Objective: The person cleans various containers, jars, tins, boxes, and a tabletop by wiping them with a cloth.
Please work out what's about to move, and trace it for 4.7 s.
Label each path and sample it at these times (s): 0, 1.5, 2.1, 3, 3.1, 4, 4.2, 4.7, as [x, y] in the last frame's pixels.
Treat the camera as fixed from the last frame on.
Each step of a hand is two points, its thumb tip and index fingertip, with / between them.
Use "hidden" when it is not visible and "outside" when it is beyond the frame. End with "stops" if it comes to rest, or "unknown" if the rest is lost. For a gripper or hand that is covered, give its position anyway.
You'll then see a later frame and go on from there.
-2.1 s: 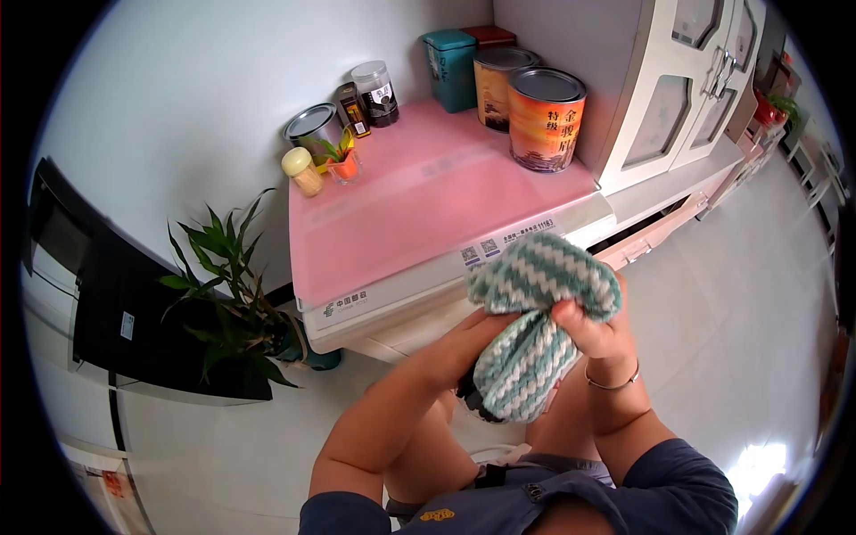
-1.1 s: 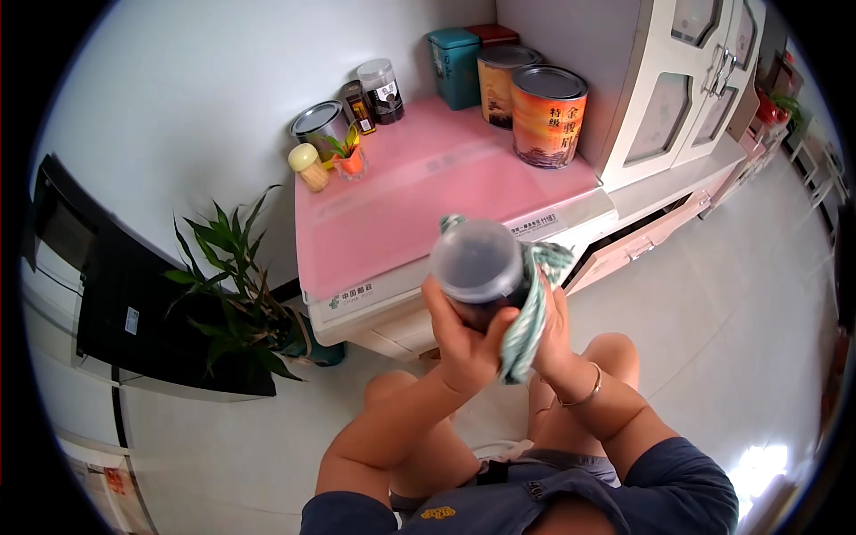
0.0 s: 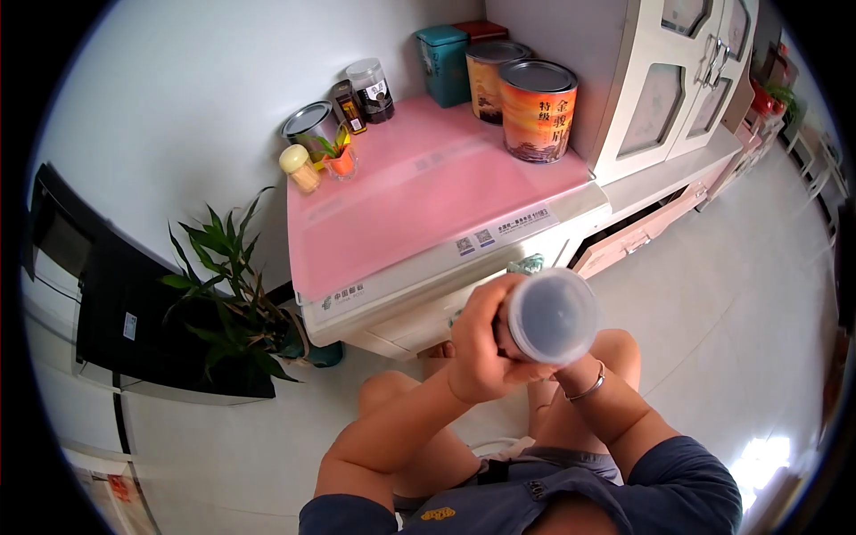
green and white knitted cloth: [526, 265] [535, 305] [524, 305] [544, 285] [548, 267] [486, 279] [489, 276] [545, 251]
clear jar of dark contents with plain lid: [542, 321] [494, 302] [482, 307] [496, 320] [503, 321] [491, 362] [495, 364] [501, 312]
left hand: [556, 359]/[523, 285] [450, 268]/[493, 257] [470, 272]/[472, 263] [493, 301]/[483, 269] [507, 313]/[489, 278] [475, 293]/[502, 276] [490, 300]/[511, 278] [526, 335]/[492, 283]
right hand: [516, 343]/[502, 297] [525, 307]/[510, 277] [511, 314]/[494, 284] [534, 296]/[514, 279] [529, 295]/[523, 275] [476, 312]/[481, 290] [479, 294]/[486, 281] [541, 269]/[549, 269]

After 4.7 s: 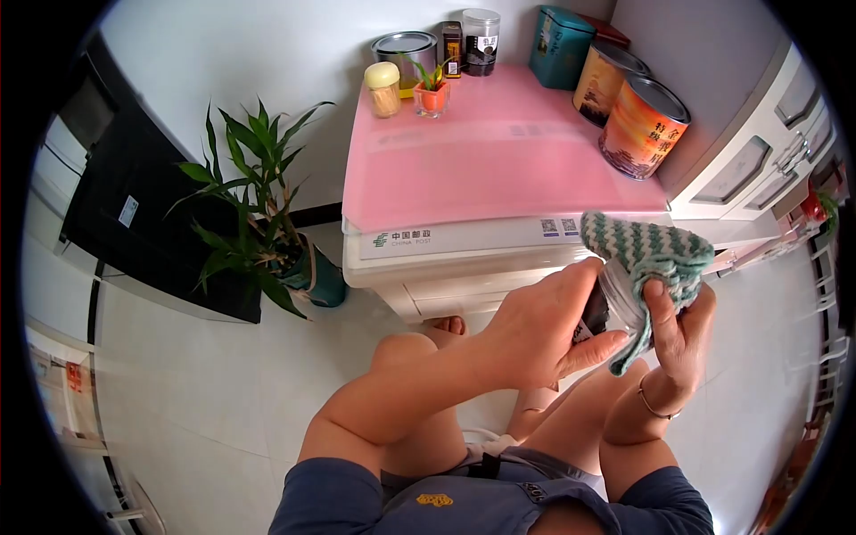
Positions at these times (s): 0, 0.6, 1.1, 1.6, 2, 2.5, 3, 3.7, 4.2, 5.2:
green and white knitted cloth: [655, 265] [638, 252] [629, 253] [589, 272] [596, 275] [573, 279] [585, 286] [571, 342] [614, 284] [653, 266]
clear jar of dark contents with plain lid: [602, 310] [594, 307] [582, 294] [542, 243] [547, 279] [514, 256] [523, 256] [549, 273] [564, 287] [615, 187]
left hand: [621, 341]/[600, 278] [607, 341]/[594, 250] [600, 304]/[579, 239] [552, 252]/[533, 210] [536, 247]/[545, 217] [487, 215]/[530, 210] [558, 274]/[538, 211] [587, 311]/[546, 221] [600, 349]/[571, 230] [661, 240]/[629, 151]
right hand: [651, 280]/[648, 283] [667, 245]/[623, 237] [647, 264]/[620, 243] [567, 285]/[556, 264] [615, 245]/[570, 244] [560, 286]/[534, 289] [571, 289]/[548, 285] [590, 270]/[537, 277] [610, 286]/[571, 289] [699, 241]/[669, 221]

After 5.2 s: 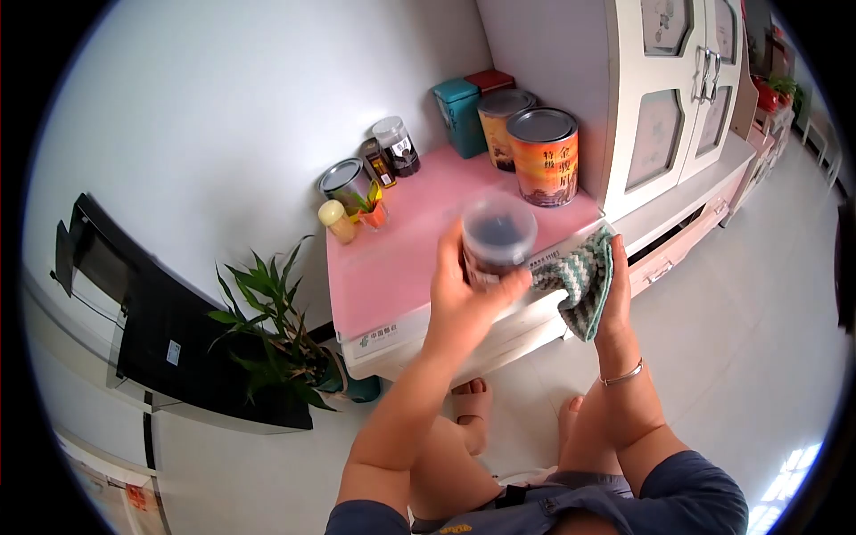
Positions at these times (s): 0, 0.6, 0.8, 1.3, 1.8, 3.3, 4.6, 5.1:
green and white knitted cloth: [582, 281] [579, 272] [554, 279] [531, 284] [533, 279] [522, 363] [505, 363] [534, 395]
clear jar of dark contents with plain lid: [496, 243] [507, 191] stops
clear jar of dark contents with patterned seal lid: [397, 147] [397, 147] [397, 147] [399, 147] [399, 109] [486, 407] [470, 336] [478, 351]
left hand: [528, 276]/[484, 216] [496, 170]/[472, 155] [443, 142]/[413, 135] [413, 126]/[380, 121] [398, 88]/[367, 80] [507, 324]/[527, 301] [467, 335]/[440, 297] [475, 375]/[445, 300]
right hand: [618, 236]/[583, 234] [607, 237]/[584, 236] [567, 279]/[557, 279] [525, 305]/[528, 287] [528, 295]/[528, 285] [507, 363]/[507, 330] [504, 359]/[509, 324] [527, 366]/[492, 321]

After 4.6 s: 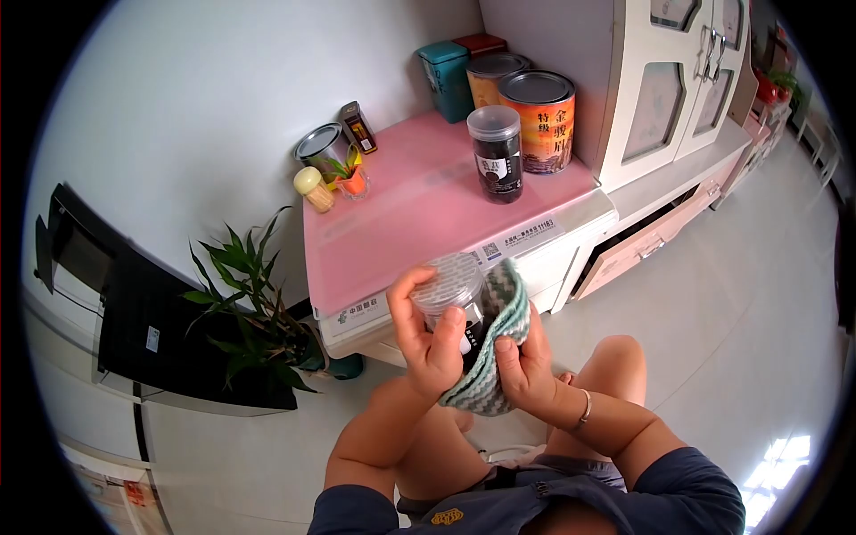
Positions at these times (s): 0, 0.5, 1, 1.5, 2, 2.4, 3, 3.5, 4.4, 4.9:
green and white knitted cloth: [498, 341] [530, 378] [499, 359] [513, 392] [502, 335] [531, 313] [497, 340] [550, 316] [534, 296] [518, 358]
clear jar of dark contents with patterned seal lid: [457, 310] [460, 329] [453, 310] [474, 336] [439, 313] [494, 322] [462, 397] [504, 363] [505, 324] [488, 302]
left hand: [456, 311]/[424, 267] [466, 357]/[430, 271] [479, 346]/[410, 260] [494, 399]/[458, 273] [488, 356]/[417, 263] [531, 363]/[463, 263] [519, 378]/[490, 277] [510, 323]/[543, 342] [501, 325]/[499, 288] [497, 336]/[461, 284]
right hand: [496, 336]/[502, 298] [524, 346]/[482, 294] [515, 318]/[488, 292] [503, 308]/[476, 320] [522, 308]/[514, 318] [566, 287]/[537, 284] [500, 353]/[496, 325] [565, 306]/[548, 290] [553, 281]/[544, 256] [533, 303]/[499, 299]

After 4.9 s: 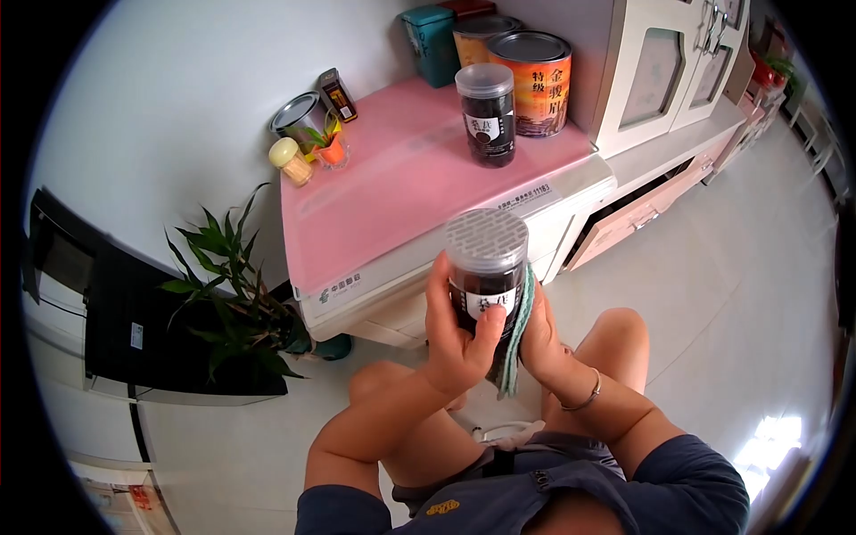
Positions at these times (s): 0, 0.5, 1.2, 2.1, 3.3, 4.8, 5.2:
green and white knitted cloth: [518, 334] [542, 370] [557, 275] [488, 313] [498, 384] [637, 269] [635, 267]
clear jar of dark contents with patterned seal lid: [487, 273] [526, 292] [527, 314] [498, 372] [478, 292] [549, 135] [555, 113]
left hand: [495, 311]/[453, 253] [535, 355]/[490, 244] [542, 331]/[513, 264] [524, 340]/[533, 337] [507, 333]/[433, 261] [588, 171]/[535, 99] [590, 129]/[530, 76]
right hand: [533, 274]/[494, 270] [522, 280]/[495, 281] [593, 256]/[555, 230] [511, 327]/[506, 313] [511, 340]/[474, 290] [642, 229]/[631, 211] [649, 215]/[640, 218]

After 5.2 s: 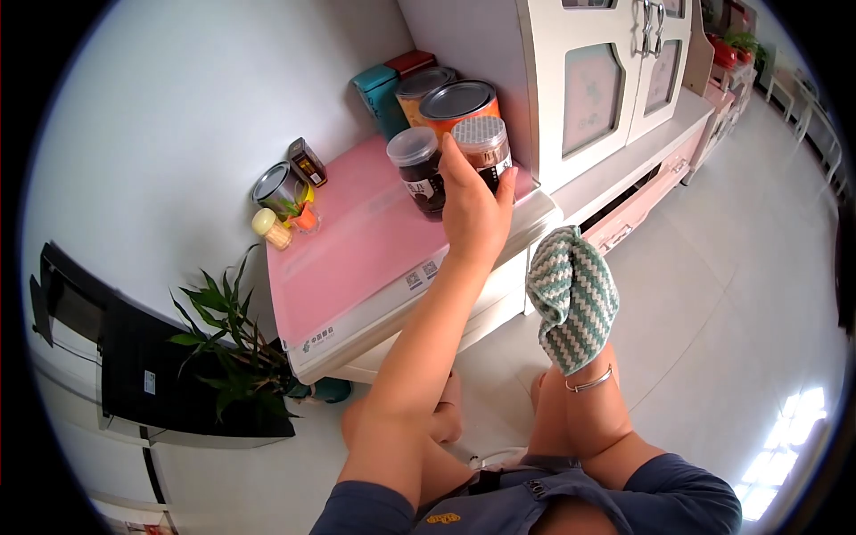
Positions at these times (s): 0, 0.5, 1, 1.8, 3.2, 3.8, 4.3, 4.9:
green and white knitted cloth: [572, 297] [548, 301] [532, 288] [521, 295] [490, 372] [446, 379] [463, 353] [418, 426]
small dark box with yellow print: [308, 163] [308, 163] [314, 162] [309, 141] [487, 367] [463, 366] [464, 337] [426, 395]
left hand: [514, 173]/[447, 136] [467, 171]/[429, 145] [310, 146]/[293, 141] [296, 133]/[283, 124] [487, 403]/[461, 360] [458, 397]/[451, 367] [454, 367]/[451, 351] [409, 436]/[408, 419]
right hand: [583, 243]/[571, 249] [550, 245]/[546, 255] [532, 238]/[528, 246] [522, 246]/[496, 256] [511, 334]/[488, 326] [445, 351]/[435, 352] [478, 335]/[471, 306] [419, 406]/[406, 377]

